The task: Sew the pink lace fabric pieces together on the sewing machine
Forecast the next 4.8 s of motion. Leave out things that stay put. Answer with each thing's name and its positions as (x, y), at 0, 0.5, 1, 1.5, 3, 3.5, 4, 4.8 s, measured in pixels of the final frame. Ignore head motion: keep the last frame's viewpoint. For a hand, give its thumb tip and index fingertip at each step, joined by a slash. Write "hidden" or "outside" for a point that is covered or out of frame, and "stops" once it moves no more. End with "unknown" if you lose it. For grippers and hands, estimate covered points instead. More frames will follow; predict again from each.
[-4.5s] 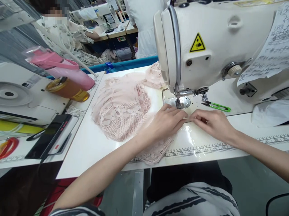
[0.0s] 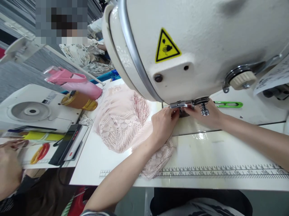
green thread snips: (226, 104) (226, 104) (226, 104) (226, 104) (237, 105) (234, 105) (231, 105) (231, 105)
left hand: (175, 111)/(176, 112) (176, 110)/(176, 110) (176, 111)/(177, 110) (177, 112)/(177, 110) (183, 118)/(180, 119) (185, 120)/(175, 127) (182, 119)/(177, 115) (177, 116)/(178, 118)
right hand: (186, 106)/(188, 110) (187, 106)/(184, 107) (190, 105)/(184, 108) (190, 106)/(183, 107) (201, 94)/(212, 105) unknown

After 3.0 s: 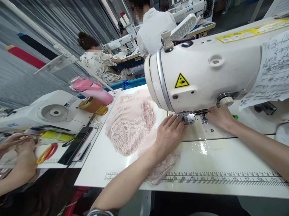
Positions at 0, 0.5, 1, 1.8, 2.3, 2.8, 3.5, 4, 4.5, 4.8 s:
left hand: (186, 126)/(183, 127) (188, 127)/(179, 133) (185, 126)/(181, 123) (181, 124)/(182, 125) (176, 122)/(178, 123) (176, 122)/(178, 123) (178, 121)/(180, 122) (177, 121)/(179, 122) stops

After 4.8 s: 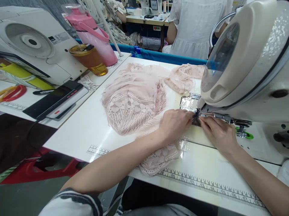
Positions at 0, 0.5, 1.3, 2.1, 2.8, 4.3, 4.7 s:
pink lace fabric piece: (158, 154) (158, 154) (158, 154) (158, 154) (159, 144) (177, 144) (178, 144)
left hand: (191, 117)/(191, 117) (191, 117)/(189, 121) (199, 134)/(198, 138) (194, 123)/(195, 124) (181, 125)/(184, 124) (200, 145)/(199, 126) (200, 144)/(198, 125)
right hand: (203, 122)/(203, 121) (202, 121)/(202, 119) (204, 128)/(198, 126) (201, 124)/(197, 121) (211, 120)/(217, 130) unknown

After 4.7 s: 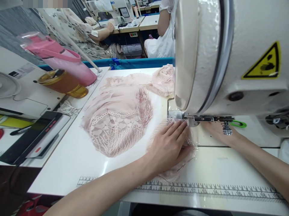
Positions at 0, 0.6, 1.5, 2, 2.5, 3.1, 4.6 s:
pink lace fabric piece: (174, 150) (174, 149) (173, 148) (173, 147) (171, 138) (174, 138) (174, 136)
left hand: (194, 148)/(189, 127) (193, 147)/(188, 126) (193, 146)/(188, 125) (194, 146)/(188, 125) (169, 182)/(176, 174) (191, 154)/(176, 157) (185, 151)/(188, 131)

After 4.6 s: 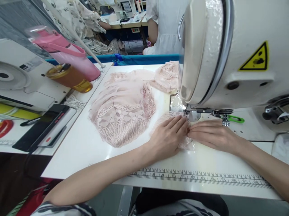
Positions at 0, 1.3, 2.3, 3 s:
pink lace fabric piece: (175, 130) (178, 125) (174, 120) (173, 118)
left hand: (185, 143)/(189, 124) (191, 141)/(189, 121) (177, 132)/(185, 122) (183, 134)/(185, 119)
right hand: (197, 136)/(189, 136) (198, 131)/(190, 128) (193, 132)/(185, 131) (195, 129)/(184, 126)

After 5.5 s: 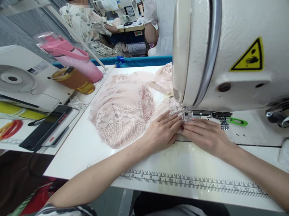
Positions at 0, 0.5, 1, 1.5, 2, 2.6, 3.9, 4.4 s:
pink lace fabric piece: (169, 114) (169, 113) (170, 112) (170, 109) (169, 108) stops
left hand: (177, 131)/(184, 122) (181, 131)/(185, 121) (183, 133)/(187, 122) (184, 131)/(187, 120) (179, 131)/(181, 129) (179, 130)/(180, 127) (179, 134)/(186, 122) (178, 132)/(186, 121)

